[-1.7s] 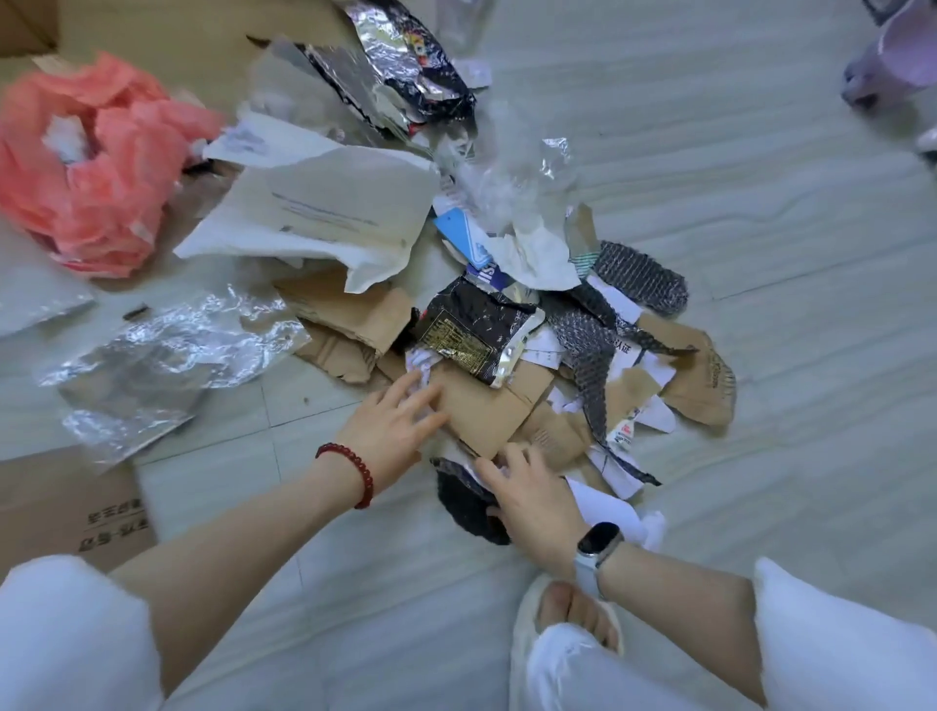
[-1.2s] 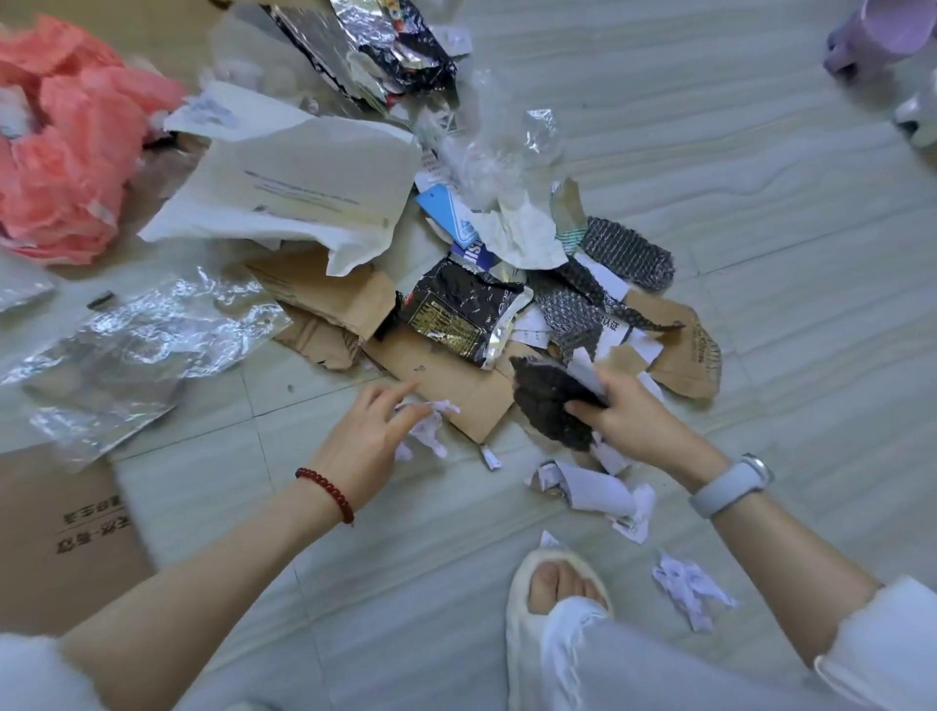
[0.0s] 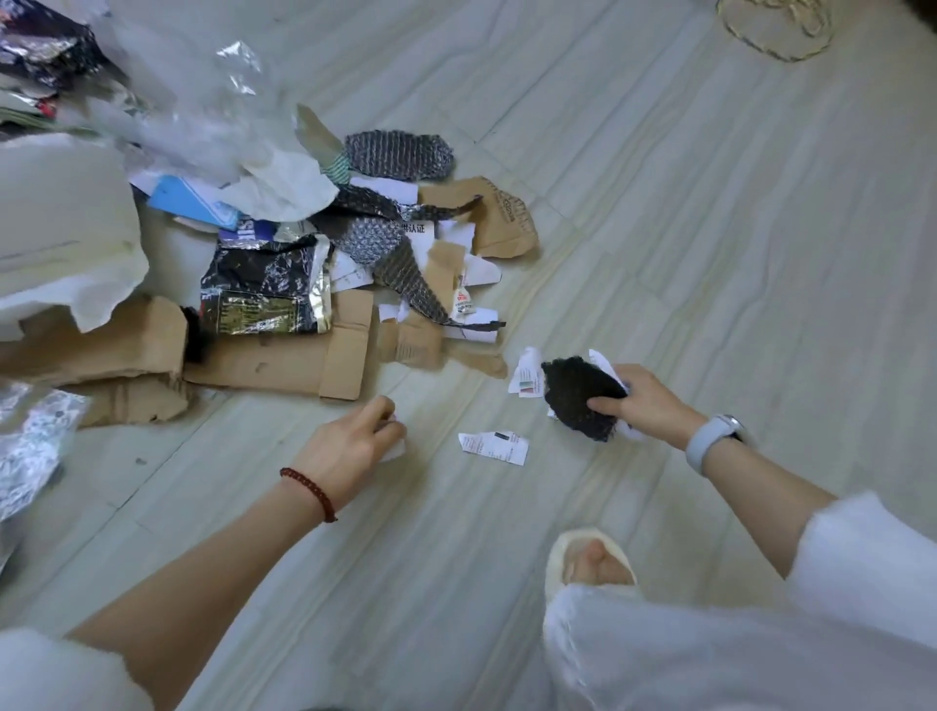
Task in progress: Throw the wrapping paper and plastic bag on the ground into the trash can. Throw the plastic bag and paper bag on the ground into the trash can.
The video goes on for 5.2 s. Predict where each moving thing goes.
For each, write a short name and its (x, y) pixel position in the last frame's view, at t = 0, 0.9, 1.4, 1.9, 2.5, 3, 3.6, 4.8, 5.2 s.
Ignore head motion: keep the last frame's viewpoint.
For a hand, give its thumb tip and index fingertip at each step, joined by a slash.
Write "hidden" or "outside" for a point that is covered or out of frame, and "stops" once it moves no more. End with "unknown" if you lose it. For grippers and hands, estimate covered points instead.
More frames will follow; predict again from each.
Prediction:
black wrapper bunched with white paper: (581, 396) (508, 434) (487, 408) (476, 390) (451, 440) (448, 446) (269, 424) outside outside
crumpled white paper scraps: (391, 444) (437, 426) (403, 423) (358, 441) (322, 460) (295, 480) (35, 482) outside outside
left hand: (379, 450)/(387, 441) (464, 448)/(467, 445) (408, 428)/(400, 425) (340, 451)/(346, 445) (292, 473)/(299, 434) (262, 502)/(271, 463) outside unknown
right hand: (581, 407)/(594, 405) (546, 409)/(510, 374) (536, 405)/(516, 381) (506, 389)/(493, 334) (490, 452)/(451, 428) (471, 432)/(445, 414) (282, 455)/(277, 426) unknown

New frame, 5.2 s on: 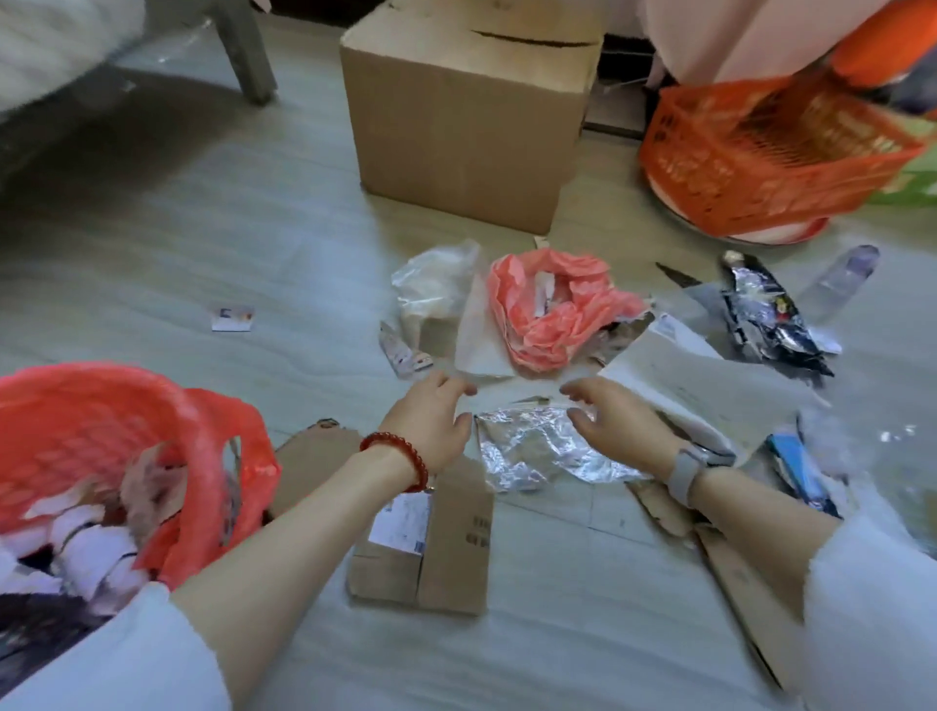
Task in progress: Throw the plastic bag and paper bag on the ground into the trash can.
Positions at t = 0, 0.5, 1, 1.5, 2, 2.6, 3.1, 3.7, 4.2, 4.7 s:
shiny crinkled clear plastic bag: (542, 444) (542, 444) (536, 445) (559, 444) (541, 453) (490, 445) (435, 329) (119, 585) (84, 552) (84, 552)
white printed paper slip: hidden (612, 461) (612, 461) hidden hidden (588, 448) (520, 360) outside hidden hidden
white paper bag with blue logo: (703, 390) (703, 390) (703, 390) (703, 390) (703, 390) (703, 390) (703, 390) (703, 390) (703, 390) (673, 366)
left hand: (468, 407)/(473, 384) (537, 438)/(523, 401) (534, 406)/(530, 403) (496, 472)/(557, 440) (562, 456)/(534, 417) (490, 434)/(485, 432) (434, 332)/(438, 293) outside/(25, 512) (308, 314)/(320, 294) (565, 369)/(566, 350)
right hand: (566, 409)/(560, 385) (607, 454)/(560, 415) (591, 406)/(579, 393) (578, 431)/(562, 420) (561, 441)/(565, 445) (598, 483)/(591, 473) (547, 364)/(532, 365) (45, 522)/(34, 469) (369, 320)/(351, 318) (648, 396)/(685, 326)

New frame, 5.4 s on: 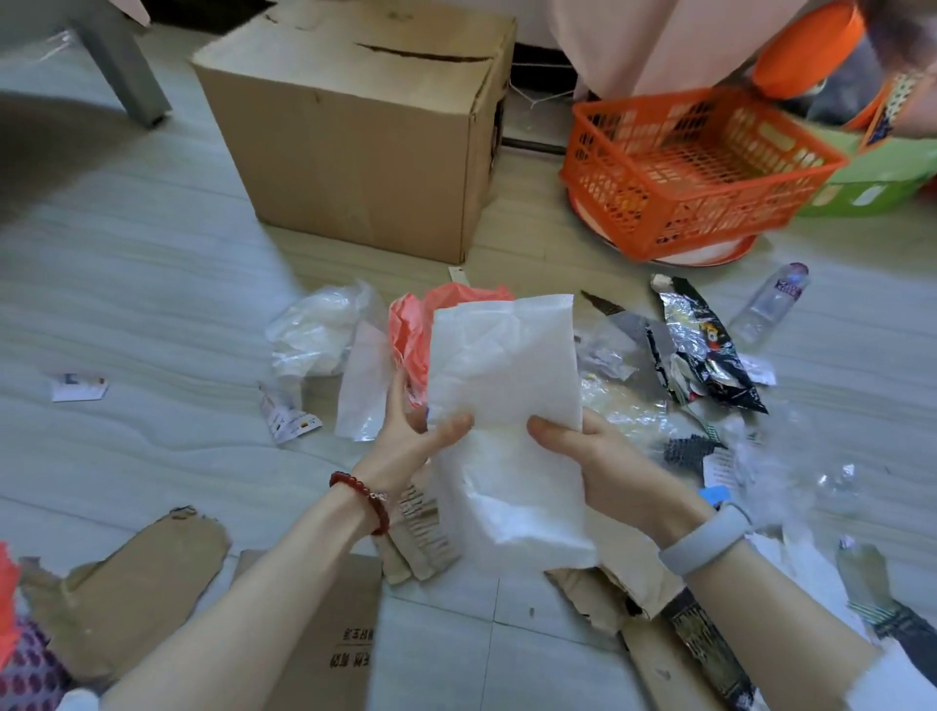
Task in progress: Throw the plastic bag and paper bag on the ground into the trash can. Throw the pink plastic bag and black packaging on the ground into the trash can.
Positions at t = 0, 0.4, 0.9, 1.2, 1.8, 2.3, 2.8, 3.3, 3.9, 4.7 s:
white paper bag with blue logo: (507, 425) (436, 480) (450, 512) (378, 463) outside outside outside outside hidden hidden
pink plastic bag: (425, 325) (425, 325) (425, 325) (425, 325) (425, 325) (425, 325) (425, 325) (425, 325) (463, 336) (460, 415)
left hand: (490, 420)/(427, 353) (427, 448)/(419, 405) (410, 457)/(452, 467) (375, 457)/(344, 367) outside outside outside (93, 401)/(102, 354) (325, 439)/(295, 383) (310, 443)/(298, 434)
right hand: (523, 422)/(504, 416) (461, 455)/(467, 424) (485, 466)/(459, 446) (451, 431)/(426, 377) outside outside outside (284, 386)/(268, 373) (427, 418)/(412, 360) (443, 454)/(432, 433)

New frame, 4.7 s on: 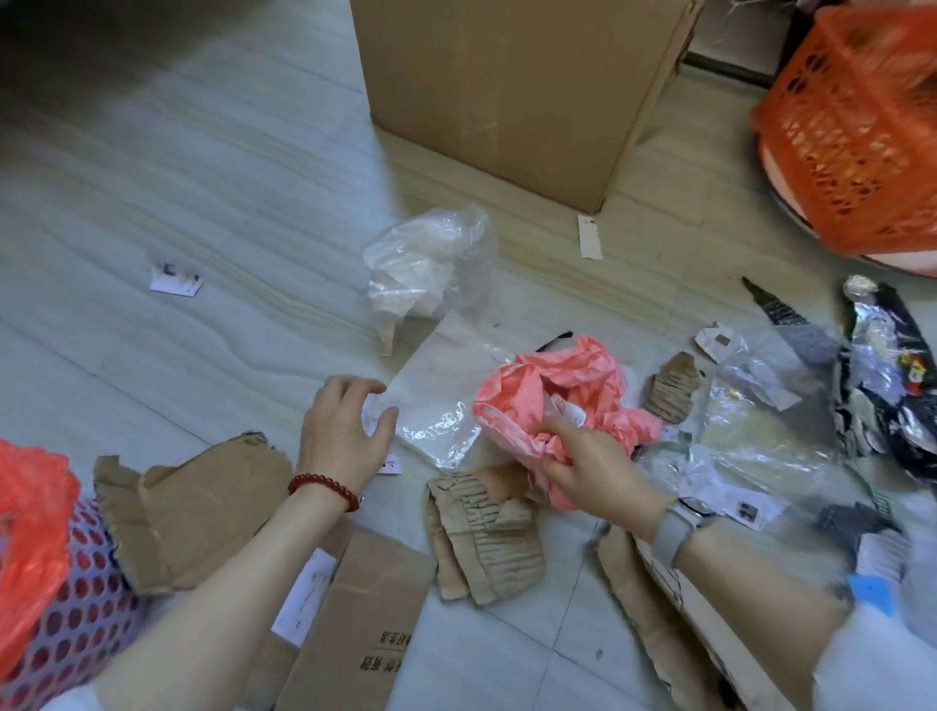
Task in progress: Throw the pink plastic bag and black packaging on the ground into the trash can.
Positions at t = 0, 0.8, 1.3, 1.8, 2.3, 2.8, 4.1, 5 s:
pink plastic bag: (564, 408) (487, 449) (508, 458) (481, 480) (495, 465) (477, 461) (444, 414) (274, 277)
black bubble packaging with paper scraps: hidden (596, 468) (596, 468) (596, 468) (596, 468) (596, 468) (538, 416) (396, 303)
left hand: (392, 404)/(380, 388) (453, 461)/(449, 450) (448, 492)/(473, 471) (467, 493)/(461, 404) (502, 549)/(439, 369) (509, 480)/(447, 384) (449, 447)/(445, 371) (256, 329)/(223, 200)
right hand: (536, 452)/(527, 422) (488, 488)/(496, 406) (520, 424)/(532, 384) (487, 510)/(465, 476) (503, 486)/(503, 460) (544, 450)/(552, 442) (530, 434)/(572, 358) (433, 326)/(431, 319)

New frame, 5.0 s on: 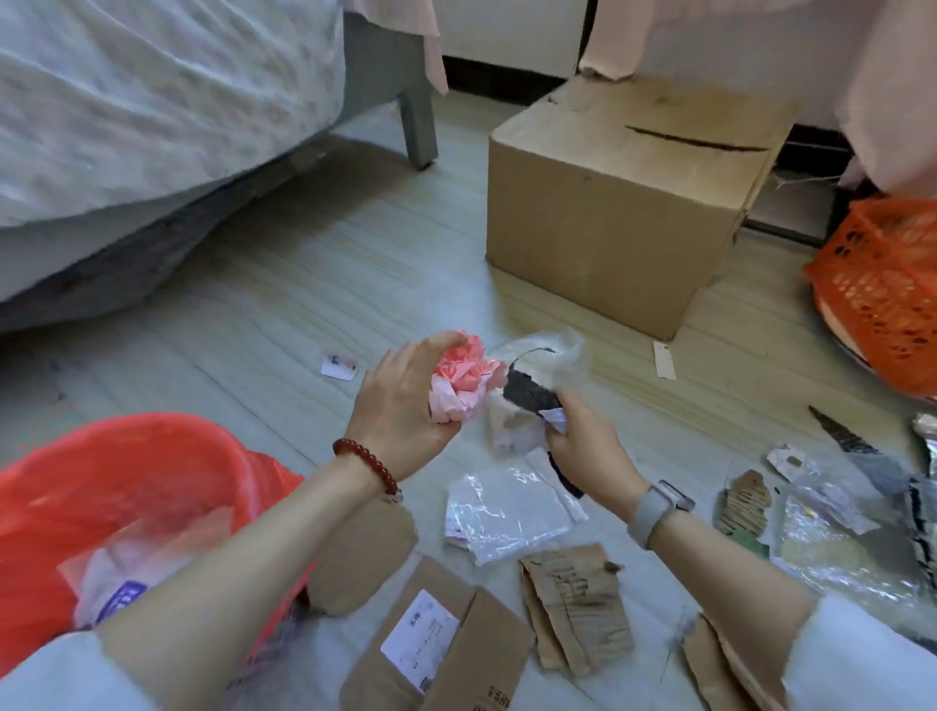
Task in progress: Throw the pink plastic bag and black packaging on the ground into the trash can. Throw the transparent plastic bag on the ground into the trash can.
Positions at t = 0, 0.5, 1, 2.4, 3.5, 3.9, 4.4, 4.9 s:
pink plastic bag: (463, 380) (135, 499) (58, 592) stops
black bubble packaging with paper scraps: (539, 403) (130, 421) (138, 583) (138, 583) (138, 583) (138, 583) hidden hidden
crumpled translucent plastic bag: (534, 369) (534, 369) (534, 369) (534, 369) (533, 328) (333, 302) (39, 585) (98, 658)
flat clear plastic bag with paper label: (508, 509) (508, 509) (508, 509) (508, 509) (435, 380) (107, 364) outside outside
left hand: (467, 412)/(470, 341) (82, 562)/(76, 445) outside (411, 387)/(411, 364) (391, 393)/(403, 372) (59, 405)/(82, 364) outside outside
right hand: (554, 421)/(551, 416) (172, 426)/(163, 367) (14, 663)/outside (490, 386)/(494, 348) (536, 344)/(526, 335) (334, 313)/(323, 285) (110, 597)/(95, 573) (152, 685)/(97, 652)

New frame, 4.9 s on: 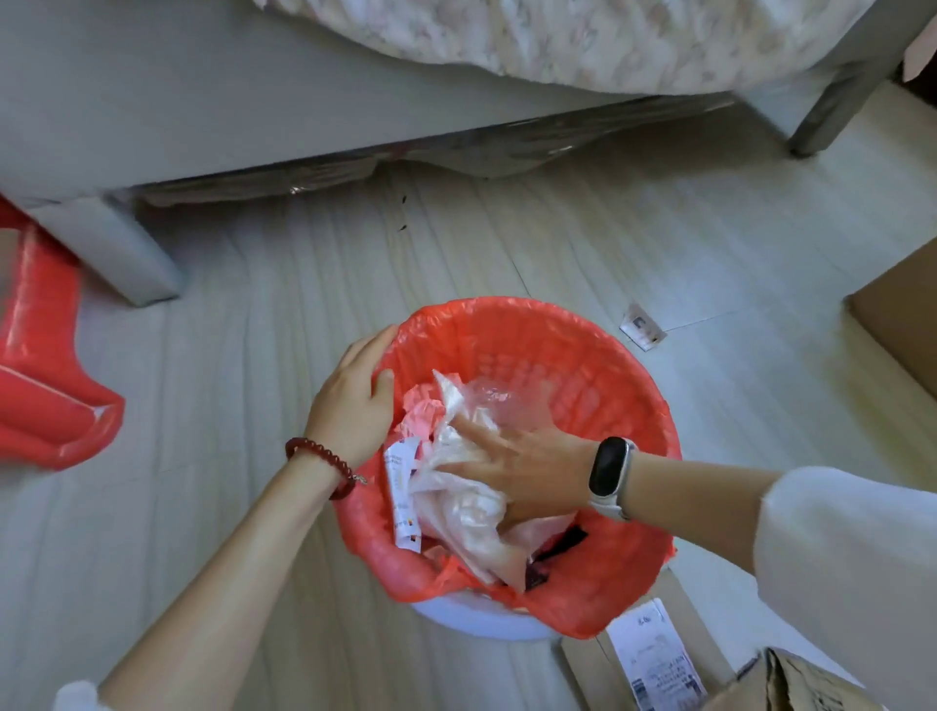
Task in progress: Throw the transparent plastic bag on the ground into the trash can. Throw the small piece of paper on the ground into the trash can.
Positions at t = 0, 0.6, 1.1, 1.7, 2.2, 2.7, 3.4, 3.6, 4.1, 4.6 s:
crumpled translucent plastic bag: (466, 491) (507, 478) (499, 483) (538, 485) stops
narrow white paper tag: outside outside outside outside outside outside (823, 473) (824, 472) (819, 472) (712, 318)
small printed paper piece: (641, 327) (641, 327) (641, 327) (641, 327) (641, 327) (641, 327) (641, 327) (645, 321) (750, 356) (608, 271)
left hand: (383, 363)/(397, 316) (372, 373)/(398, 321) (378, 376)/(402, 322) (689, 308)/(703, 292) (848, 595)/(851, 566) (858, 608)/(865, 541) (667, 358)/(657, 319) (687, 354)/(654, 346) (757, 351)/(760, 346) (623, 267)/(632, 227)
right hand: (501, 543)/(455, 481) (535, 513)/(486, 446) (488, 550)/(434, 495) (762, 341)/(734, 347) outside outside (840, 488)/(825, 489) (841, 487)/(826, 487) (837, 484)/(825, 485) (725, 321)/(726, 296)

